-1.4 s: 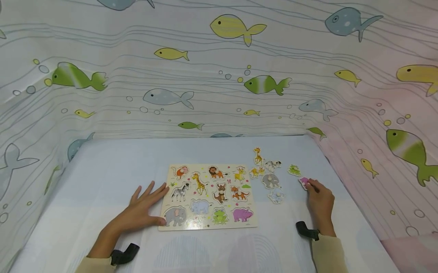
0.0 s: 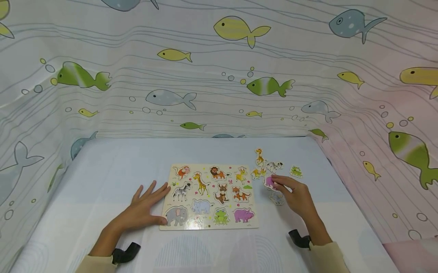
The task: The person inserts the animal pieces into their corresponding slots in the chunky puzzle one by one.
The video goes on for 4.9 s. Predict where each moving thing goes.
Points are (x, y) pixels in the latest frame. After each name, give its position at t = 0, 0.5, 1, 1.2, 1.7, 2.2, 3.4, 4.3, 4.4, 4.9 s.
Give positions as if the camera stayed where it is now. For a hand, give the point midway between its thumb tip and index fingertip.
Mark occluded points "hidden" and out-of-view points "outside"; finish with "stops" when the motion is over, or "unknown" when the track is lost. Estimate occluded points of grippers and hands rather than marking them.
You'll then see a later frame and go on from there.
purple hippo puzzle piece: (272, 183) (261, 192) (253, 198) (252, 200) (246, 206) (243, 210) (242, 215) stops
right hand: (270, 183) (258, 193) (250, 200) (248, 201) (242, 207) (240, 210) (237, 215) stops

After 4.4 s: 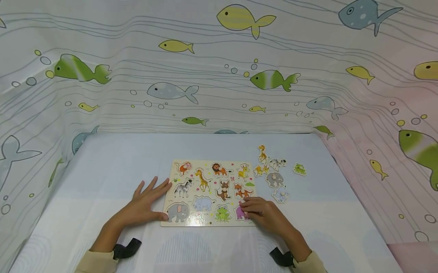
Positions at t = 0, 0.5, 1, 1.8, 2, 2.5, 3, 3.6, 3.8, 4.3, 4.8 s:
right hand: (240, 215) (239, 216) (239, 215) (257, 198) (272, 189) (296, 175) (304, 169) (304, 166) (303, 166) (300, 167) (297, 168)

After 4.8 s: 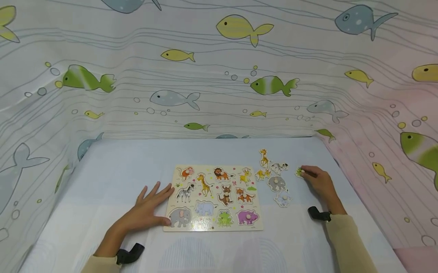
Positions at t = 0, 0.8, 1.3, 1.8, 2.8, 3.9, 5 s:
green frog puzzle piece: (300, 173) (300, 173) (300, 172) (295, 168) (252, 191) (222, 212) (222, 216)
right hand: (299, 171) (300, 171) (300, 170) (292, 166) (249, 190) (218, 211) (218, 216)

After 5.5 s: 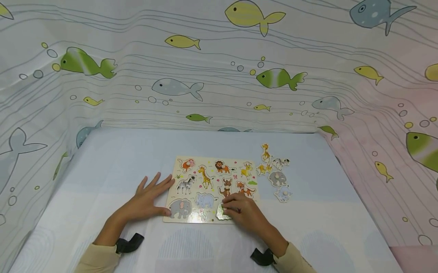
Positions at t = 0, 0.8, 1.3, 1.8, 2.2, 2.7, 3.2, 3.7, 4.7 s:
right hand: (219, 212) (218, 213) (218, 212) (218, 213) (218, 212) (220, 209) (253, 192) (277, 181) (282, 173)

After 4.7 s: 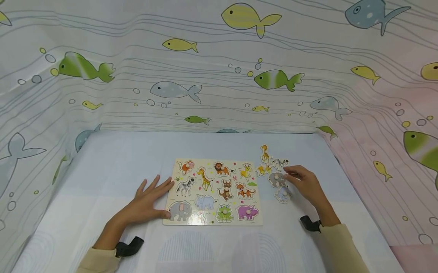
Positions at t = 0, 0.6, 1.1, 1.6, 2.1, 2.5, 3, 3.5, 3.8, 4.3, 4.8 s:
gray elephant puzzle piece: (277, 180) (277, 180) (277, 180) (277, 180) (277, 180) (277, 180) (277, 178) (269, 178) (255, 181) (223, 193) (200, 201)
right hand: (281, 174) (277, 174) (274, 177) (272, 179) (272, 179) (272, 179) (273, 177) (265, 177) (251, 179) (218, 192) (195, 199)

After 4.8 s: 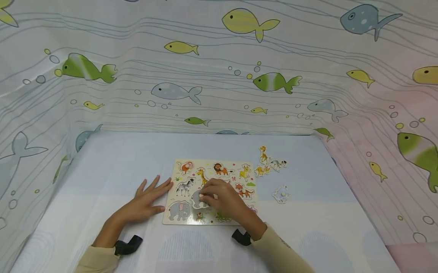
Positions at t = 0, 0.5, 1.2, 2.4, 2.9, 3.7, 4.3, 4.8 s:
gray elephant puzzle piece: (201, 199) (186, 206) (179, 209) stops
right hand: (195, 199) (181, 205) (174, 208) (170, 211) (170, 210) (171, 210) (169, 209) (177, 205)

